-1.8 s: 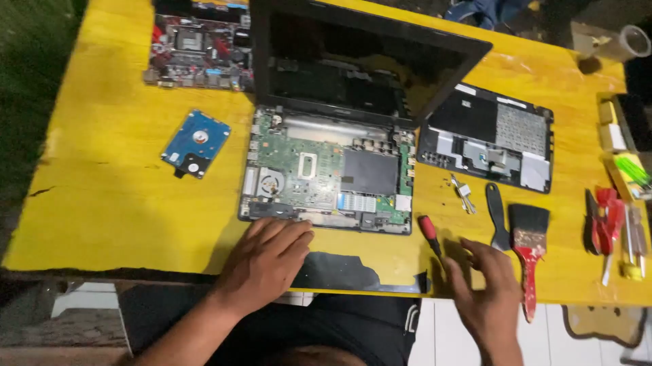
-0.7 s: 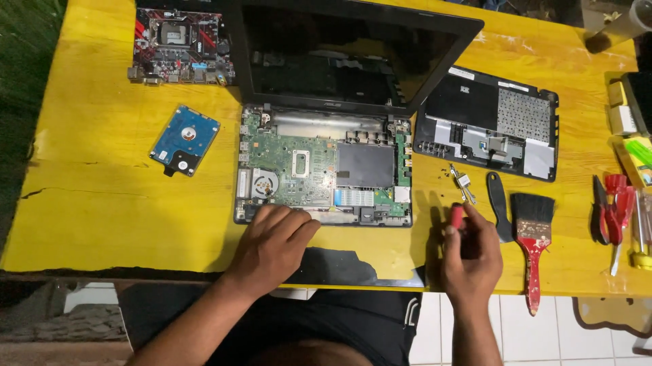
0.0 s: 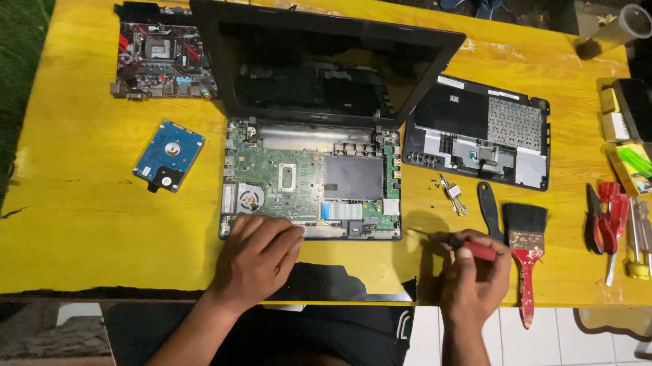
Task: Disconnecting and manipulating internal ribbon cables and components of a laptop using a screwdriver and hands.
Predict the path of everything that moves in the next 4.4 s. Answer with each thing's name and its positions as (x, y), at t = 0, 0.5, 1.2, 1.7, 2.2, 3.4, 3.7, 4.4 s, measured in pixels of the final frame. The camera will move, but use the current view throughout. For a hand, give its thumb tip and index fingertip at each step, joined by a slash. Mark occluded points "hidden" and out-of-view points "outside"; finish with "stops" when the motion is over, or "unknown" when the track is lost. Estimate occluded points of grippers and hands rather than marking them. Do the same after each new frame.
red-handled paintbrush: (526, 249) (527, 253) (379, 144) (335, 129) (291, 137) (228, 123) (212, 111) (538, 259)
left hand: (302, 239)/(301, 232) (301, 241)/(300, 232) (293, 241)/(296, 232) (293, 242)/(296, 238) (293, 241)/(293, 239) (285, 239)/(289, 233) (284, 236)/(292, 232) (289, 240)/(295, 235)
right hand: (462, 249)/(476, 241) (516, 279)/(540, 278) (393, 162)/(416, 155) (362, 146)/(368, 138) (306, 149)/(328, 147) (207, 126)/(248, 120) (232, 127)/(245, 133) (565, 299)/(552, 300)

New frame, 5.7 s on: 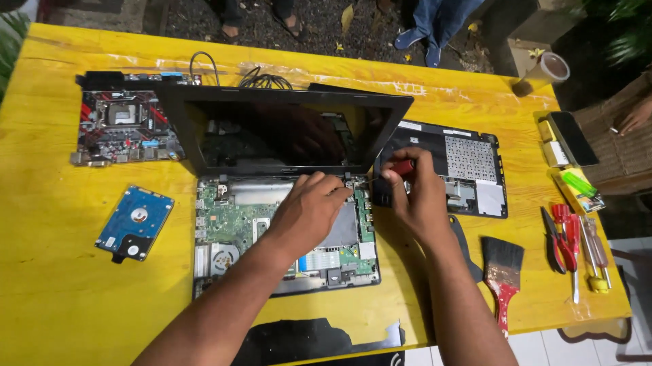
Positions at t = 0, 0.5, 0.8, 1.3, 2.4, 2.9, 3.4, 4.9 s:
red and black handled screwdriver: (395, 170) (391, 174) (391, 173) (388, 172) hidden hidden hidden (427, 181)
left hand: (342, 202)/(347, 198) (342, 207)/(348, 196) (339, 207)/(347, 199) (336, 203)/(344, 199) (333, 199)/(343, 194) (318, 128)/(324, 94) (316, 104)/(323, 82) (327, 108)/(331, 87)
right hand: (386, 171)/(399, 156) (381, 175)/(394, 163) (381, 173)/(396, 162) (380, 171)/(395, 161) (365, 214)/(354, 194) (359, 212)/(350, 189) (362, 218)/(350, 189) (429, 187)/(422, 150)

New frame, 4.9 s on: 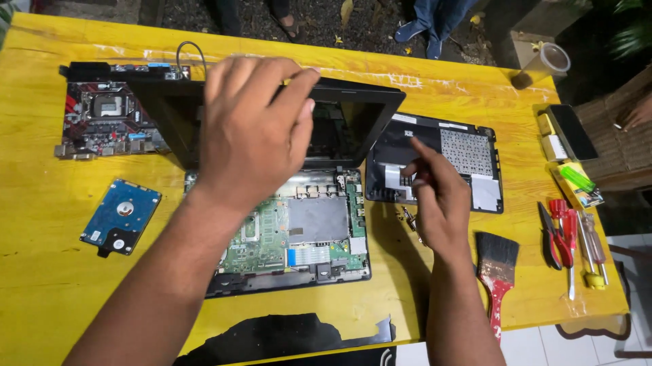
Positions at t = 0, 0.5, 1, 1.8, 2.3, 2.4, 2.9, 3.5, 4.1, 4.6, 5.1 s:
red and black handled screwdriver: (420, 175) (395, 170) (388, 168) hidden hidden hidden hidden (367, 160) (379, 162) (371, 167) (371, 161)
left hand: (310, 98)/(314, 75) (340, 208)/(342, 186) stops
right hand: (421, 182)/(414, 143) (395, 173)/(405, 158) (385, 169)/(393, 156) (370, 167)/(382, 167) (369, 173)/(380, 170) (365, 171)/(372, 171) (369, 179)/(375, 173) (360, 170)/(372, 150) (359, 173)/(365, 161) (352, 176)/(362, 170) (361, 170)/(362, 171)

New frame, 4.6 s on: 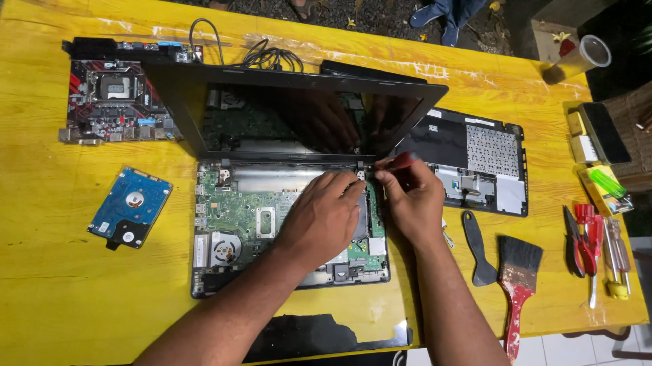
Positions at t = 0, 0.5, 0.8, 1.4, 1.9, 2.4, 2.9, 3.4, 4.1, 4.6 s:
red and black handled screwdriver: (395, 165) (396, 158) (406, 155) (400, 156) (402, 160) (391, 164) (396, 162) (408, 159) (441, 155) (446, 154)
left hand: (357, 206)/(363, 188) (356, 206)/(362, 186) (356, 206)/(362, 186) (356, 206)/(362, 187) (356, 208)/(362, 187) (356, 207)/(362, 186) (356, 207)/(363, 186) (355, 207)/(362, 186) (369, 181)/(377, 176) (374, 175)/(376, 179)
right hand: (374, 173)/(386, 167) (384, 168)/(385, 168) (391, 165)/(390, 165) (385, 167)/(386, 167) (379, 170)/(386, 168) (375, 171)/(384, 169) (376, 171)/(379, 164) (384, 170)/(388, 156) (421, 164)/(428, 149) (425, 165)/(431, 148)

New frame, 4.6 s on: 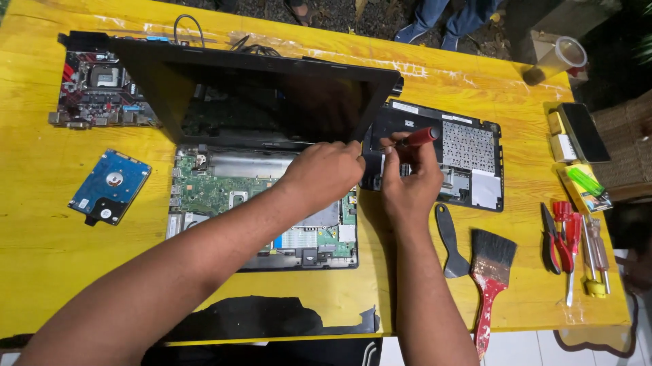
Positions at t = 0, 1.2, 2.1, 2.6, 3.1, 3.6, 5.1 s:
red and black handled screwdriver: (410, 140) (466, 143) (503, 148) (502, 148) (584, 181) (581, 179) (392, 187)
left hand: (345, 163)/(348, 167) (358, 163)/(357, 175) (378, 205)/(374, 204) (387, 214)/(392, 216) (393, 181)/(392, 188) (400, 177)/(400, 183) (337, 254)/(342, 225)
right hand: (391, 152)/(395, 134) (433, 145)/(441, 130) (466, 138)/(480, 127) (467, 139)/(481, 130) (550, 157)/(567, 153) (542, 157)/(561, 152) (369, 197)/(374, 194)

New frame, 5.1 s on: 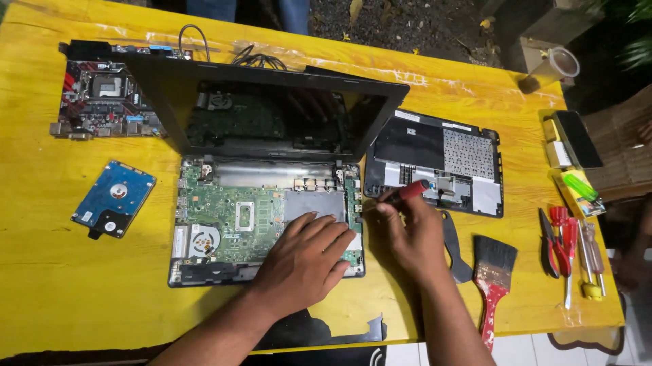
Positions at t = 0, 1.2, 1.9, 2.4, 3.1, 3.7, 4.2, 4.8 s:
red and black handled screwdriver: (400, 196) (375, 211) (377, 203) (370, 198) (371, 199) (374, 204) (372, 193) (371, 200)
left hand: (347, 263)/(352, 235) (367, 221)/(379, 195) (379, 214)/(372, 202) (375, 211)/(372, 195) (378, 213)/(375, 191) (372, 217)/(376, 199) (370, 215)/(377, 186) (365, 211)/(369, 196)
right hand: (378, 206)/(382, 203) (363, 211)/(367, 218) (366, 206)/(366, 216) (362, 204)/(363, 215) (362, 206)/(366, 215) (356, 211)/(362, 213) (355, 209)/(367, 211) (354, 210)/(361, 211)

